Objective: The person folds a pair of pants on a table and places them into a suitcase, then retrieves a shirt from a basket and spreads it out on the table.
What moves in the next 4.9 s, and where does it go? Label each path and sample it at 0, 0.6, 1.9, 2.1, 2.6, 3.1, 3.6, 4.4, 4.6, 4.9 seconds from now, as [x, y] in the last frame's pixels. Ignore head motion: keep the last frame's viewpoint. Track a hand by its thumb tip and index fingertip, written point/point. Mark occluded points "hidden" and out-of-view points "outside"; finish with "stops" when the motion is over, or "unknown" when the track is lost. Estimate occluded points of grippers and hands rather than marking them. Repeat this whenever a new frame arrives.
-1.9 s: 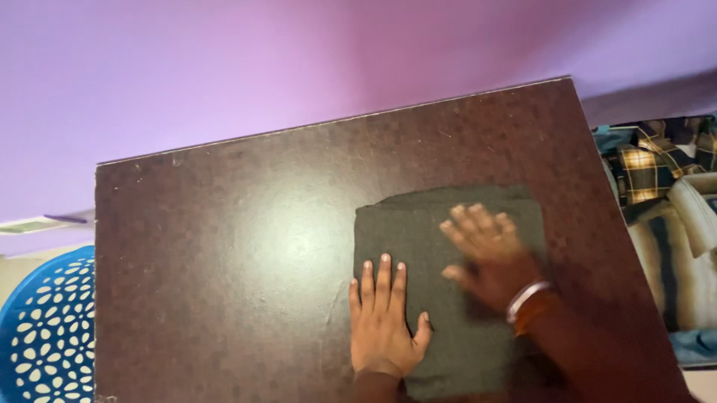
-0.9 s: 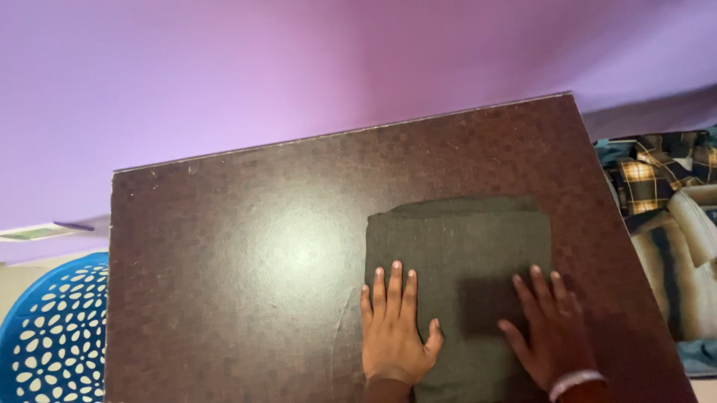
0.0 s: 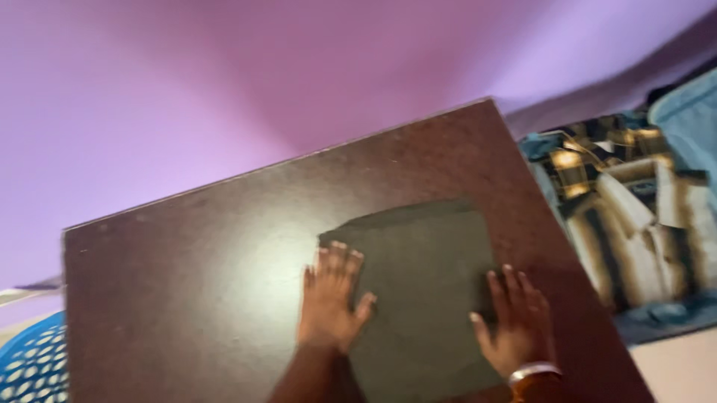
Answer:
olive green folded pants: [414, 302] [423, 323] [596, 315] outside [681, 325] [659, 320] [658, 340] [627, 329] [623, 324] [612, 321]
left hand: [372, 297]/[353, 251] [358, 337]/[352, 322] [514, 316]/[502, 280] [651, 317]/[630, 272] [628, 352]/[599, 319] [590, 350]/[557, 337] [612, 364]/[579, 291] [593, 367]/[563, 281] [585, 356]/[559, 280] [566, 338]/[550, 275]
right hand: [477, 314]/[495, 273] [474, 310]/[512, 266] [635, 341]/[621, 321] outside outside outside [614, 286]/[640, 250] [617, 265]/[633, 247] [644, 317]/[684, 305] [644, 324]/[669, 317]

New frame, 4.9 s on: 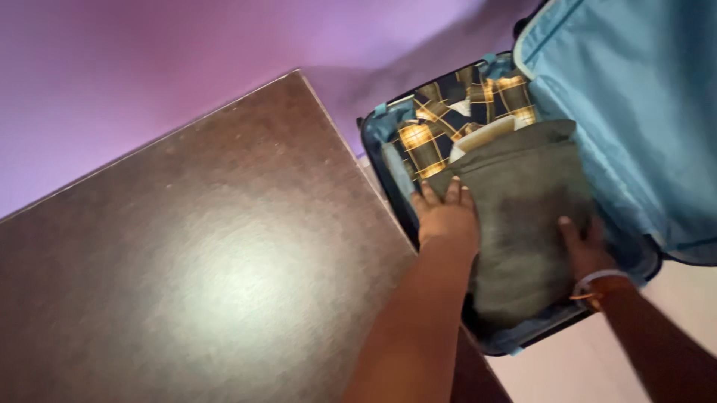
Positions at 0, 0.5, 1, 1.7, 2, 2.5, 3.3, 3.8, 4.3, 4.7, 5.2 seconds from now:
olive green folded pants: [522, 218] [420, 231] [420, 231] hidden hidden hidden hidden hidden hidden hidden hidden
dark navy pinstriped trousers: hidden hidden hidden [52, 306] [52, 306] [52, 306] [52, 306] [52, 306] [71, 309] [46, 314] outside
left hand: [477, 242]/[464, 178] [275, 205]/[243, 155] [145, 221]/[106, 176] outside outside outside outside [55, 335]/[48, 319] [91, 326]/[99, 316] [65, 320]/[68, 320] outside
right hand: [566, 223]/[594, 216] [348, 184]/[362, 138] [238, 189]/[249, 134] [48, 274]/[57, 211] outside outside outside [42, 327]/[51, 302] [81, 321]/[82, 304] [74, 335]/[72, 303] outside

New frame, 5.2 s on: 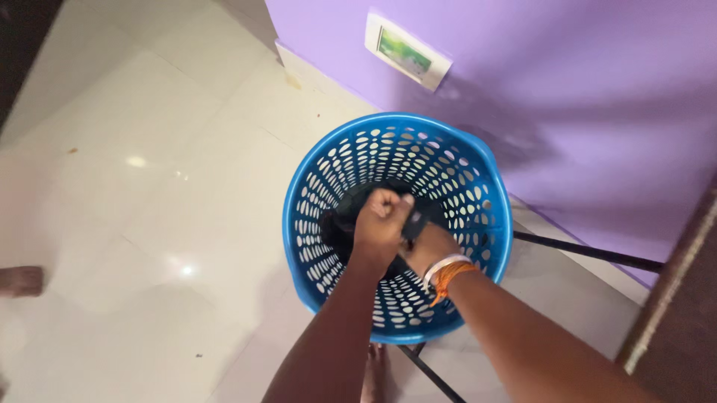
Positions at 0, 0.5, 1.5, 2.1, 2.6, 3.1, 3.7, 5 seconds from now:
dark navy pinstriped trousers: [381, 224] [519, 213] hidden hidden hidden hidden hidden hidden
left hand: [410, 206]/[401, 215] [399, 196]/[391, 170] outside outside outside outside outside outside
right hand: [394, 251]/[399, 241] [660, 118]/[581, 111] outside outside outside outside outside unknown

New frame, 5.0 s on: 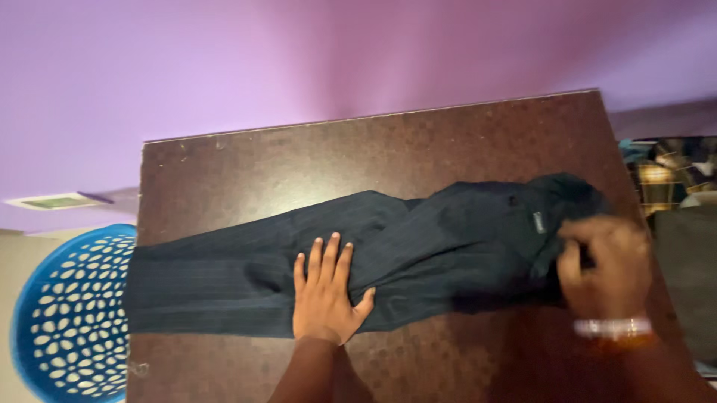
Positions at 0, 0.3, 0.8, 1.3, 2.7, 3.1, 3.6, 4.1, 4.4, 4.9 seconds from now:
dark navy pinstriped trousers: [381, 260] [383, 263] [390, 259] [399, 261] [408, 268] [413, 269] [405, 274] [405, 275] [405, 274] [398, 272]
left hand: [371, 293]/[347, 245] [372, 291]/[348, 244] [382, 294]/[342, 246] [365, 273]/[358, 255] [405, 286]/[390, 244] [398, 282]/[370, 242] [396, 288]/[369, 249] stops
right hand: [562, 245]/[561, 234] [546, 172]/[560, 177] [633, 261]/[626, 258] [625, 278]/[626, 287] [628, 290]/[636, 290] [677, 289]/[688, 280] [656, 284]/[656, 258] [661, 285]/[671, 274] [662, 279]/[656, 279] [625, 257]/[638, 256]

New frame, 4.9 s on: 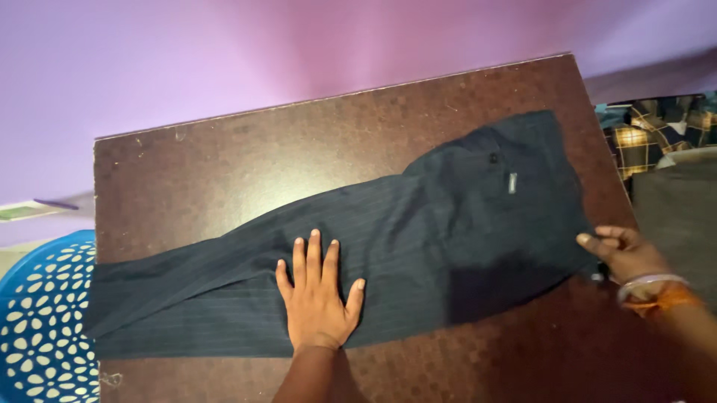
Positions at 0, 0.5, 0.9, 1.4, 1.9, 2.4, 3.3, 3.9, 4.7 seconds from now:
dark navy pinstriped trousers: [370, 262] [376, 263] [411, 259] [394, 256] [394, 256] [384, 260] [390, 258] [379, 260] [361, 264]
left hand: [361, 281]/[333, 243] [358, 284]/[329, 242] [350, 288]/[323, 247] [343, 283]/[310, 245] [289, 258]/[260, 233] [217, 222]/[223, 222] [135, 283]/[100, 298] [136, 287]/[146, 276] [66, 237]/[89, 240]
right hand: [585, 235]/[598, 233] [476, 240]/[491, 196] [559, 224]/[576, 183] [413, 253]/[417, 209] [419, 247]/[423, 204] [424, 249]/[426, 207] stops

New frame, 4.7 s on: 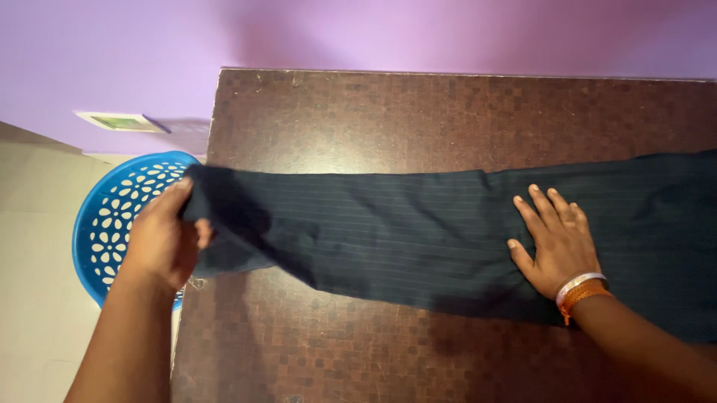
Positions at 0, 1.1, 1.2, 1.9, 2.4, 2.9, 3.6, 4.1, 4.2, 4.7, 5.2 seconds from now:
dark navy pinstriped trousers: [470, 243] [472, 242] [478, 244] [508, 245] [508, 245] [511, 241] [515, 239] [505, 238] [505, 238] [501, 242] [493, 238]
left hand: [186, 180]/[204, 186] [358, 281]/[346, 228] [367, 281]/[343, 224] [370, 265]/[342, 239] [357, 269]/[341, 238] [359, 272]/[343, 236] [361, 270]/[343, 239] [361, 272]/[345, 241] [358, 273]/[343, 240] [216, 236]/[165, 243] [172, 152]/[152, 159]
right hand: [511, 242]/[519, 199] [501, 246]/[526, 259] [489, 240]/[508, 253] [647, 215]/[672, 216] [546, 258]/[546, 225] [593, 231]/[606, 212] [643, 244]/[668, 222] [486, 265]/[498, 222] [497, 266]/[509, 224] [515, 270]/[528, 226] [526, 268]/[545, 227]

